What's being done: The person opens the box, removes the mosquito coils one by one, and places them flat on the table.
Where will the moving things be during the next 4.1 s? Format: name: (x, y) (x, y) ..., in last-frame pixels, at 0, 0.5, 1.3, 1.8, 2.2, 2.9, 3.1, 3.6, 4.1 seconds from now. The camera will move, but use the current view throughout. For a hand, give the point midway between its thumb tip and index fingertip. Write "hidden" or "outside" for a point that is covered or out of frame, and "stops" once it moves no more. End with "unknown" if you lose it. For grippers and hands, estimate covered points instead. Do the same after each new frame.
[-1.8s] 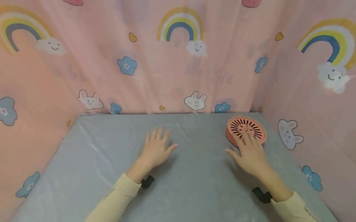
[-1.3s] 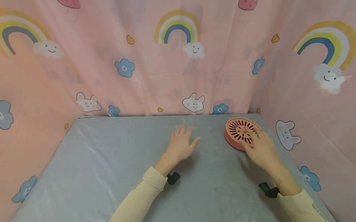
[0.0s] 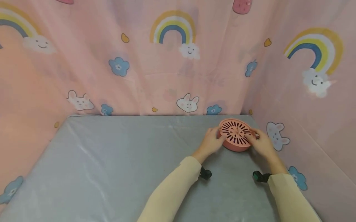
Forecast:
round pink box base: (236, 139) (236, 139) (224, 137) (211, 134) (201, 132) (179, 133) (174, 135) (167, 138) (167, 140)
round pink slotted lid: (236, 133) (237, 133) (224, 130) (212, 127) (201, 125) (179, 126) (174, 128) (167, 134) (167, 134)
left hand: (228, 130) (230, 132) (218, 131) (205, 128) (195, 126) (172, 129) (167, 132) (160, 136) (161, 137)
right hand: (252, 130) (252, 131) (241, 129) (229, 127) (219, 125) (197, 125) (192, 127) (184, 133) (186, 132)

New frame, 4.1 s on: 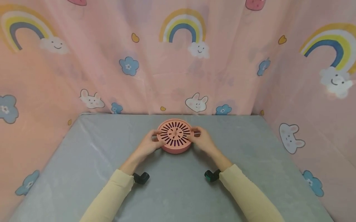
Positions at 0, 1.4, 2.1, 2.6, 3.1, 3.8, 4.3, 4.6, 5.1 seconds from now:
round pink slotted lid: (175, 134) (171, 132) (175, 128) (180, 125) (195, 120) (197, 126) stops
right hand: (194, 132) (178, 127) (184, 122) (197, 119) (209, 115) (208, 120) (209, 121) (210, 120) (195, 118)

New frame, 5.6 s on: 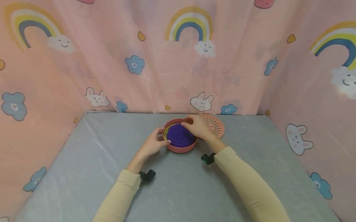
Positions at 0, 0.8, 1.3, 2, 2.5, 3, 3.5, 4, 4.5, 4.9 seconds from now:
purple mosquito coil: (181, 136) (180, 136) (181, 134) (182, 133) (199, 129) (219, 129) (237, 128) (240, 133) (239, 136) (239, 136)
right hand: (188, 121) (181, 127) (184, 123) (193, 120) (209, 116) (232, 117) (250, 119) (253, 125) (255, 131) (252, 127)

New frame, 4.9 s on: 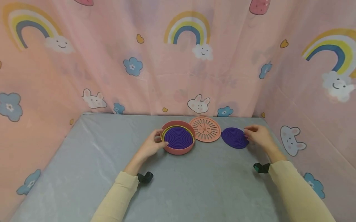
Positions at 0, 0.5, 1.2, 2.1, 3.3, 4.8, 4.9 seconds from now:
purple mosquito coil: (179, 138) (179, 138) (179, 138) (179, 138) (179, 136) (205, 133) (207, 134)
right hand: (248, 129) (229, 124) (202, 123) (183, 125) (182, 126) (215, 121) (218, 122)

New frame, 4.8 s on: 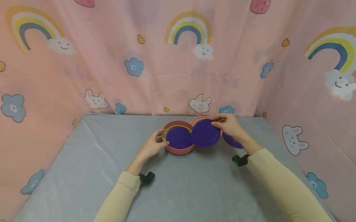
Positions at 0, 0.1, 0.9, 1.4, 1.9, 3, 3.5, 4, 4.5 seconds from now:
purple mosquito coil: (206, 133) (208, 134) (239, 143) (261, 148) (266, 152) stops
right hand: (216, 121) (219, 122) (252, 130) (273, 139) (279, 144) (249, 138) (225, 132) (205, 129) (191, 127)

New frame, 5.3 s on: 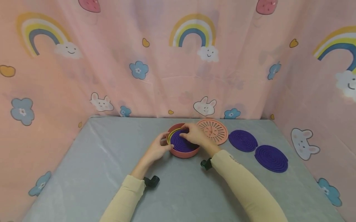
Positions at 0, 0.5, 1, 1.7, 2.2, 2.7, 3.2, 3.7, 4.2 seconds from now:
purple mosquito coil: (184, 141) (184, 141) (186, 140) (186, 138) (195, 135) (216, 138) (231, 151) (233, 161) (233, 163)
right hand: (185, 131) (186, 133) (189, 129) (195, 125) (206, 123) (228, 127) (244, 139) (245, 150) (248, 150)

